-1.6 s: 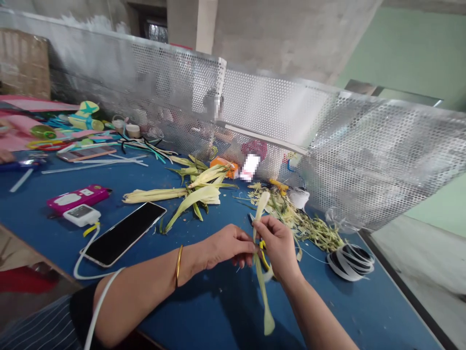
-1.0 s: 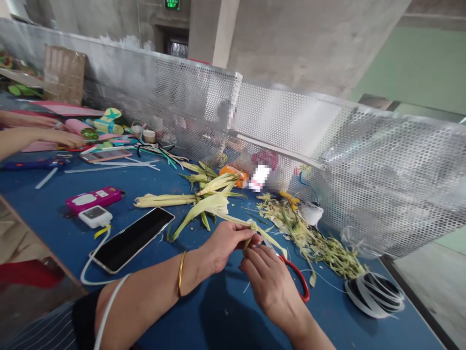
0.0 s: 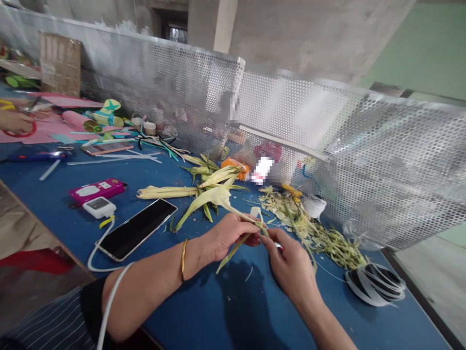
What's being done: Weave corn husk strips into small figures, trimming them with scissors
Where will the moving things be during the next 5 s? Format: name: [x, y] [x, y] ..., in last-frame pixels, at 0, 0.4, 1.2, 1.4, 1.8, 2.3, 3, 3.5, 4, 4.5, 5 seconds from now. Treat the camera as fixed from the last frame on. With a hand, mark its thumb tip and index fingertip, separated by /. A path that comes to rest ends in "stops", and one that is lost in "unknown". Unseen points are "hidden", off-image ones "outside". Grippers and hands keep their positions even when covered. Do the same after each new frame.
woven corn husk strips: [261, 227] [261, 231] [263, 238] [265, 244] [265, 254] [266, 263] [264, 233] [264, 235] [261, 228] [261, 231] [260, 225]
right hand: [265, 235]/[265, 241] [265, 242]/[266, 261] [271, 228]/[267, 237] [268, 230]/[269, 243] [274, 228]/[277, 243] [265, 232]/[271, 249] [263, 239]/[268, 258] [267, 242]/[273, 262] [256, 248]/[250, 249] [252, 254]/[245, 261] [266, 233]/[265, 247]

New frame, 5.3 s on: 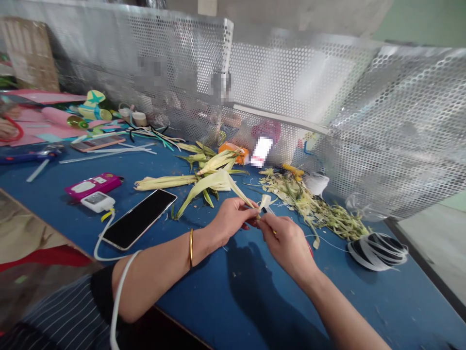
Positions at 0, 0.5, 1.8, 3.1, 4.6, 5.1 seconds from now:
woven corn husk strips: [258, 211] [258, 212] [261, 215] [264, 220] [263, 227] [264, 228]
left hand: [263, 210]/[259, 210] [260, 211]/[259, 209] [265, 212]/[264, 214] [272, 221]/[268, 230] [267, 228]/[268, 235] [269, 222]/[268, 236]
right hand: [261, 220]/[265, 237] [258, 224]/[260, 238] [265, 218]/[261, 220] [269, 210]/[266, 215] [294, 200]/[294, 202] [302, 198]/[306, 190]

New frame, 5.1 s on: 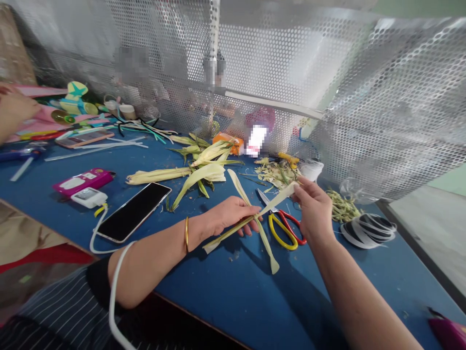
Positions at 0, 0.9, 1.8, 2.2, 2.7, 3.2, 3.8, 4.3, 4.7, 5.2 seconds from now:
woven corn husk strips: [258, 215] [248, 204] [246, 199] [247, 195] [248, 197] [250, 202] [257, 202] [249, 196] [254, 198] [257, 203]
left hand: [263, 209]/[262, 222] [257, 197]/[254, 205] [261, 198]/[257, 199] [258, 201]/[257, 199] [259, 203]/[258, 201] [261, 209]/[258, 207] [263, 208]/[261, 208] [251, 195]/[248, 197] [258, 207]/[257, 208] [263, 216]/[261, 213]
right hand: [295, 184]/[299, 176] [253, 211]/[253, 216] [256, 208]/[253, 211] [248, 218]/[241, 217] [246, 218]/[243, 220] [253, 212]/[248, 214] [257, 198]/[261, 209] [257, 207]/[248, 201] [262, 201]/[257, 205] [262, 201]/[268, 211]

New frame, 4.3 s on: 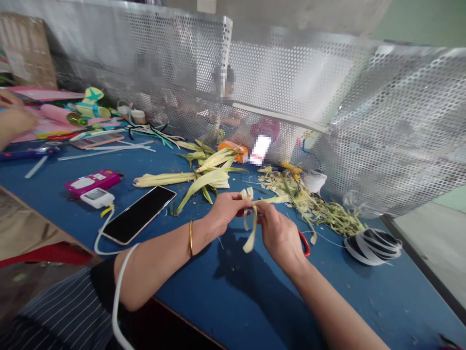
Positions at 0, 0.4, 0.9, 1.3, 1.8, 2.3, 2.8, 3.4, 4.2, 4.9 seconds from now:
woven corn husk strips: [253, 204] [259, 206] [261, 211] [260, 210] [260, 211] [262, 211] [263, 215] stops
left hand: [256, 203]/[253, 204] [262, 215]/[261, 216] [267, 225]/[265, 222] [262, 215]/[262, 211] [259, 210]/[253, 203] [261, 217]/[256, 210] [260, 217]/[254, 210] stops
right hand: [261, 215]/[253, 209] [266, 210]/[262, 214] [267, 210]/[272, 220] [265, 213]/[266, 216] [273, 217]/[269, 211] [284, 197]/[277, 201] [273, 218]/[276, 227] [262, 215]/[266, 230] [269, 221]/[274, 228] [262, 215]/[268, 231]

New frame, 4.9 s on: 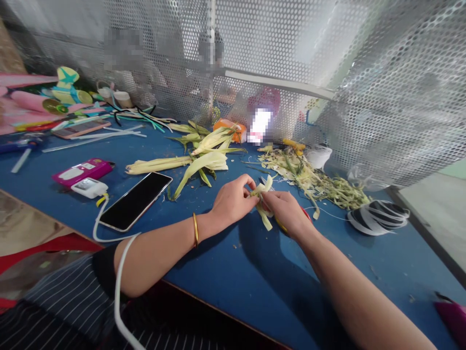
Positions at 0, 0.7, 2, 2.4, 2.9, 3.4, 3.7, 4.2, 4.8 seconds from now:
woven corn husk strips: [261, 194] [259, 192] [261, 197] [264, 203] [269, 214] [273, 220] [272, 230] [274, 215] [269, 218]
left hand: [256, 199]/[254, 193] [258, 197]/[254, 190] [260, 203]/[258, 191] [261, 206]/[263, 190] [267, 216]/[270, 190] [277, 229]/[272, 228] [271, 238]/[260, 238] [272, 224]/[266, 228] [285, 224]/[265, 229]
right hand: [262, 194]/[268, 209] [264, 191]/[260, 195] [270, 192]/[266, 191] [267, 189]/[265, 188] [265, 198]/[269, 204] [273, 180]/[276, 191] [267, 187]/[270, 196] [285, 173]/[286, 181] [268, 181]/[266, 189]

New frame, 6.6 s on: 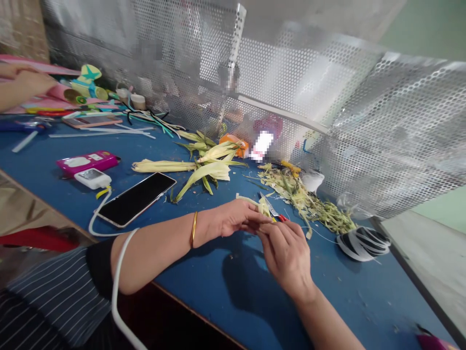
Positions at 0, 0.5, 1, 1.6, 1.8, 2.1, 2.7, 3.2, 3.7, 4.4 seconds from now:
woven corn husk strips: [264, 211] [267, 210] [264, 205] [266, 209] [265, 208] [270, 222] [273, 232] [269, 249] [275, 255] [276, 244]
left hand: [276, 222]/[267, 222] [276, 212]/[268, 214] [269, 207]/[265, 210] [267, 212]/[266, 209] [266, 208]/[264, 207] [280, 220]/[268, 227] [281, 233]/[266, 237] [285, 250]/[269, 254] [286, 257]/[266, 264] [293, 240]/[282, 257]
right hand: [263, 231]/[259, 235] [260, 250]/[253, 253] [269, 233]/[269, 222] [274, 225]/[278, 244] [275, 222]/[273, 239] [282, 214]/[278, 222] [284, 215]/[285, 227] [267, 225]/[265, 231] [275, 220]/[277, 228] [281, 212]/[275, 227]

